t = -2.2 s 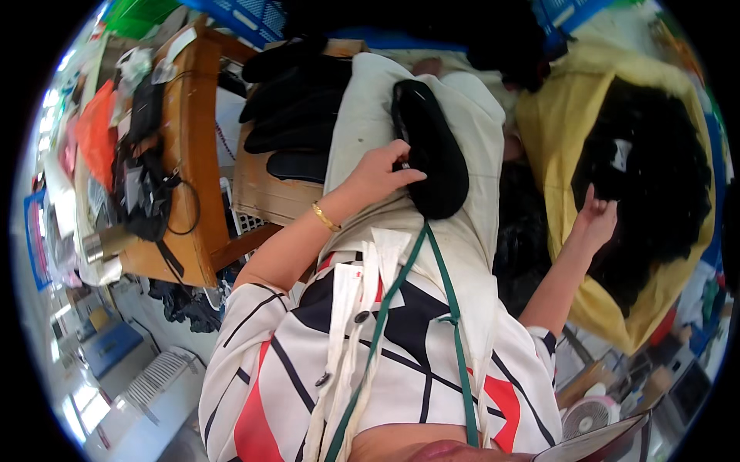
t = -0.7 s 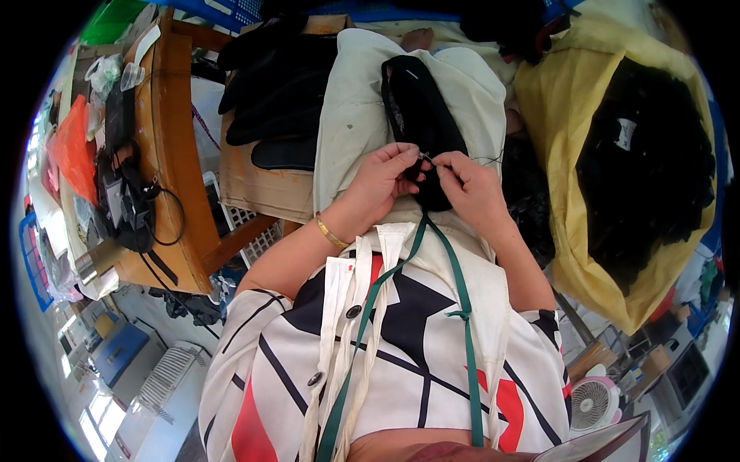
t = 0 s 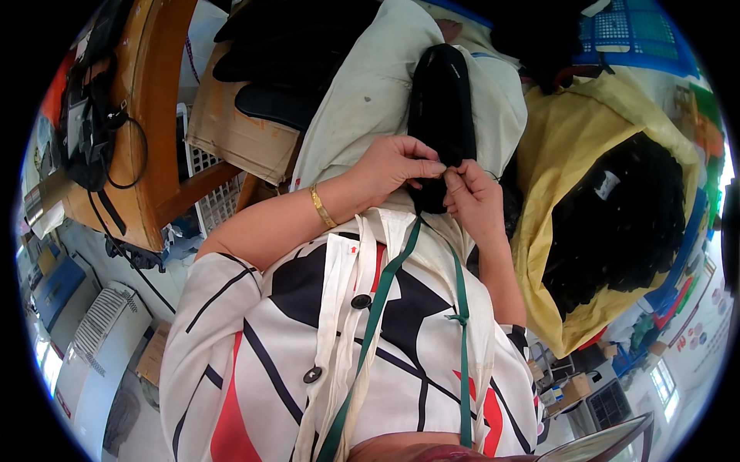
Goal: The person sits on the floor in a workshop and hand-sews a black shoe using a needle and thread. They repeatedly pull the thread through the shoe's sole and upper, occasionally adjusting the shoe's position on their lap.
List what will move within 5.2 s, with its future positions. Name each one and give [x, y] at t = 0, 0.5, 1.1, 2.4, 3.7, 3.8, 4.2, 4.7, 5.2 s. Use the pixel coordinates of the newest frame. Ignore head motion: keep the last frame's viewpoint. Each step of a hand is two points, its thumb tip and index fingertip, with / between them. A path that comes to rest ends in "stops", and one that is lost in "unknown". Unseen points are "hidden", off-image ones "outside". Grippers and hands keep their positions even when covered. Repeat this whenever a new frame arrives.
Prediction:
black fabric shoe: [443, 125] [440, 125] [413, 125] stops
sewing needle with black thread: [446, 170] [446, 174] hidden hidden [400, 163] [400, 163] [393, 160] [385, 145] [486, 127]
left hand: [438, 167]/[436, 162] [438, 167]/[437, 166] [415, 151]/[412, 142] [409, 170]/[409, 160] [375, 176]/[393, 169] [375, 177]/[393, 169] [374, 173]/[389, 166] [373, 173]/[384, 166] [371, 166]/[392, 158]
right hand: [447, 174]/[447, 176] [447, 181]/[444, 153] [417, 151]/[417, 143] [639, 207]/[639, 202] [413, 175]/[411, 167] [414, 175]/[410, 167] [405, 168]/[404, 162] [404, 144]/[410, 139] [515, 105]/[503, 112]

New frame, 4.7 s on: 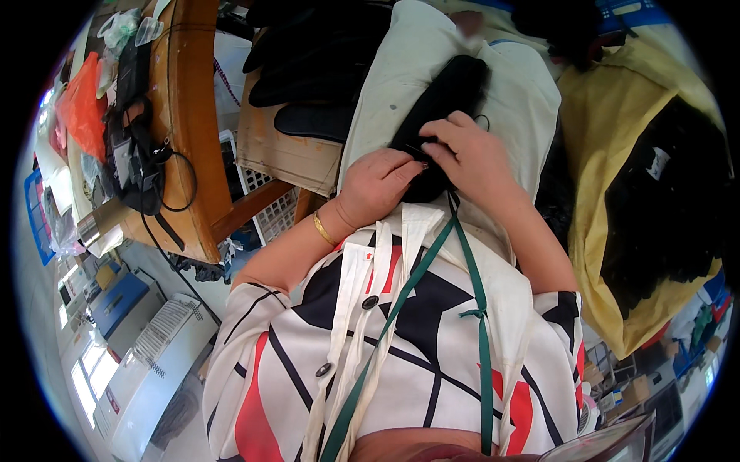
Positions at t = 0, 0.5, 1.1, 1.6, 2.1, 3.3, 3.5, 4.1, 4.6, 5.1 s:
sewing needle with black thread: [415, 148] [510, 115] [461, 158] [446, 142] [448, 146] [463, 148] [461, 151] [462, 110] [593, 94] [529, 109]
left hand: [409, 177]/[418, 169] [406, 170]/[423, 160] [416, 159]/[419, 150] [421, 160]/[421, 152] [421, 158]/[422, 152] [424, 159]/[429, 152] stops
right hand: [433, 145]/[439, 139] [534, 87]/[524, 96] [467, 168]/[467, 156] [439, 166]/[443, 162] [449, 169]/[451, 168] [465, 155]/[473, 152] [461, 159]/[471, 157] [456, 136]/[462, 132] [629, 96]/[621, 81] [528, 124]/[528, 110]

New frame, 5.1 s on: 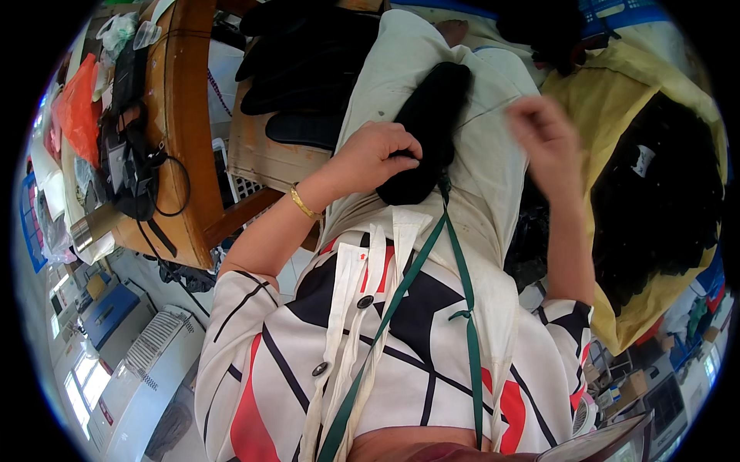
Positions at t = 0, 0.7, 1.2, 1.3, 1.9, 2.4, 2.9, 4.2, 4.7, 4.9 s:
sewing needle with black thread: [511, 110] [428, 110] [647, 99] [645, 102] [420, 164] [425, 157] [417, 166] stops
left hand: [413, 164]/[415, 159] [411, 168]/[421, 156] [410, 171]/[422, 169] [410, 172]/[421, 167] [404, 170]/[403, 159] stops
right hand: [511, 124]/[510, 112] [434, 136]/[432, 129] [667, 95]/[663, 100] [659, 99]/[659, 100] [432, 177]/[431, 173] [434, 172]/[433, 164] [430, 181]/[428, 174] [434, 174]/[431, 167] [433, 185]/[428, 175] [433, 185]/[429, 176]

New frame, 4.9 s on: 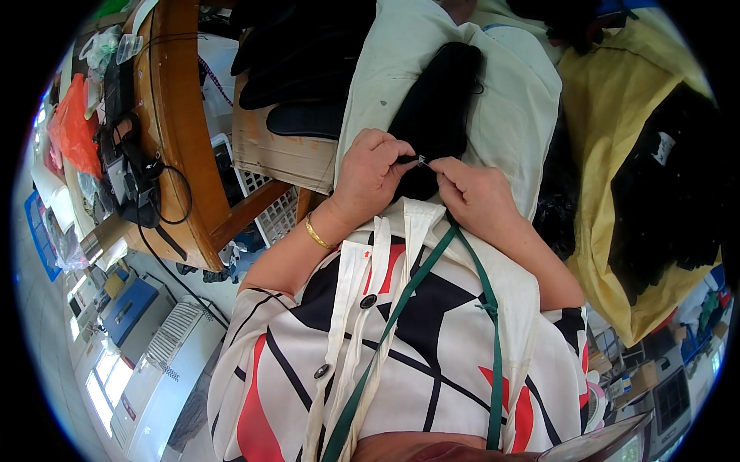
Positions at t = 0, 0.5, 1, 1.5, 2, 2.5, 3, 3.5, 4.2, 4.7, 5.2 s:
black fabric shoe: [432, 119] [434, 119] [436, 114] [434, 121] [438, 120] [436, 119] [391, 87] [401, 105] [405, 102] [404, 98] [409, 98]
sewing needle with black thread: [427, 163] [425, 158] [418, 148] [428, 110] [671, 84] [663, 97] [674, 137] [613, 155] [448, 76] [443, 86] [458, 71]
left hand: [407, 162]/[408, 152] [409, 163]/[408, 155] [407, 169]/[416, 160] [409, 167]/[414, 155] [410, 166]/[414, 157] [419, 149]/[408, 135] [350, 115]/[341, 96] [368, 16]/[353, 10] [398, 90]/[379, 83] [394, 76]/[377, 75] [388, 77]/[385, 63]
right hand: [443, 179]/[439, 170] [431, 169]/[436, 160] [433, 153]/[435, 150] [431, 91]/[427, 105] unknown

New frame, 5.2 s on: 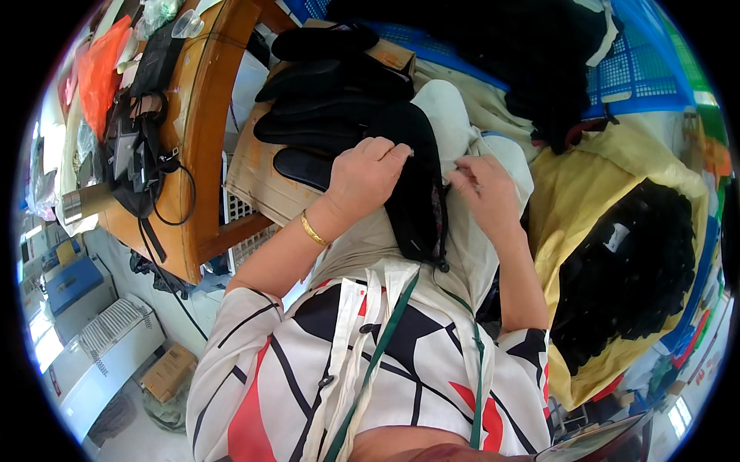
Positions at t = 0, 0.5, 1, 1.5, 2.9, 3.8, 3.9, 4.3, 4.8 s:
black fabric shoe: [415, 182] [415, 185] [411, 187] [420, 188] [421, 194] [417, 189] [417, 190] [415, 188] [401, 189]
sewing needle with black thread: [457, 169] [474, 138] [470, 143] [485, 141] [421, 213] [424, 161] [424, 160] [418, 159] [399, 154]
left hand: [403, 160]/[405, 149] [414, 172]/[400, 144] [407, 163]/[400, 145] [416, 164]/[404, 140] [441, 161]/[403, 138] [417, 148]/[411, 149] [418, 148]/[411, 148] [410, 146]/[402, 152] [391, 143]/[386, 151]
right hand: [452, 174]/[464, 177] [459, 157]/[470, 165] [475, 150]/[466, 168] [501, 146]/[496, 163] [405, 237]/[409, 232] [431, 179]/[428, 174] [431, 179]/[429, 174] [426, 173]/[424, 169] [408, 165]/[410, 161]

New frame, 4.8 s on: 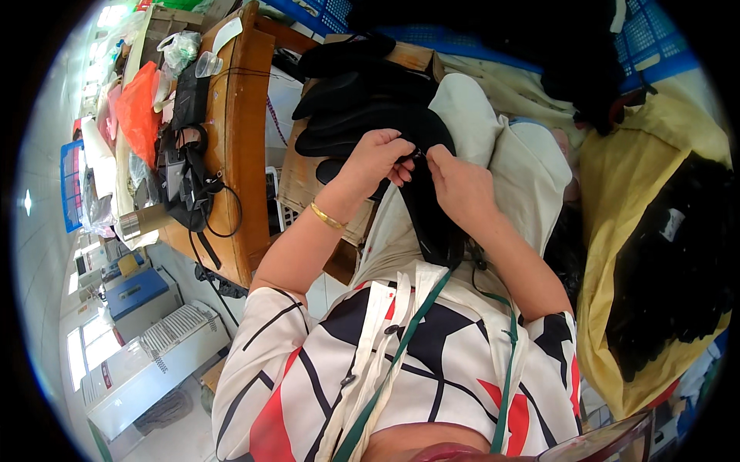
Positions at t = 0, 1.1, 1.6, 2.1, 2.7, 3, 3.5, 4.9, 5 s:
black fabric shoe: [429, 188] [430, 188] [434, 190] [441, 187] [439, 188] [439, 187] [437, 195] [427, 225] [436, 233]
sewing needle with black thread: [423, 154] [435, 155] [421, 143] [529, 105] [471, 126] [481, 119] [456, 106] [446, 237] [492, 250]
left hand: [413, 144]/[409, 153] [418, 145]/[417, 151] [424, 150]/[417, 156] [428, 145]/[418, 152] [411, 148]/[398, 170] [409, 155]/[397, 149] [424, 160]/[414, 139] [457, 193]/[463, 185] [456, 201]/[464, 190]
right hand: [433, 164]/[436, 160] [441, 160]/[446, 154] [431, 140]/[437, 139] [575, 87]/[567, 103] [472, 145]/[468, 137] [488, 125]/[494, 122] [477, 93]/[470, 103] [475, 244]/[464, 258] [528, 247]/[511, 254]

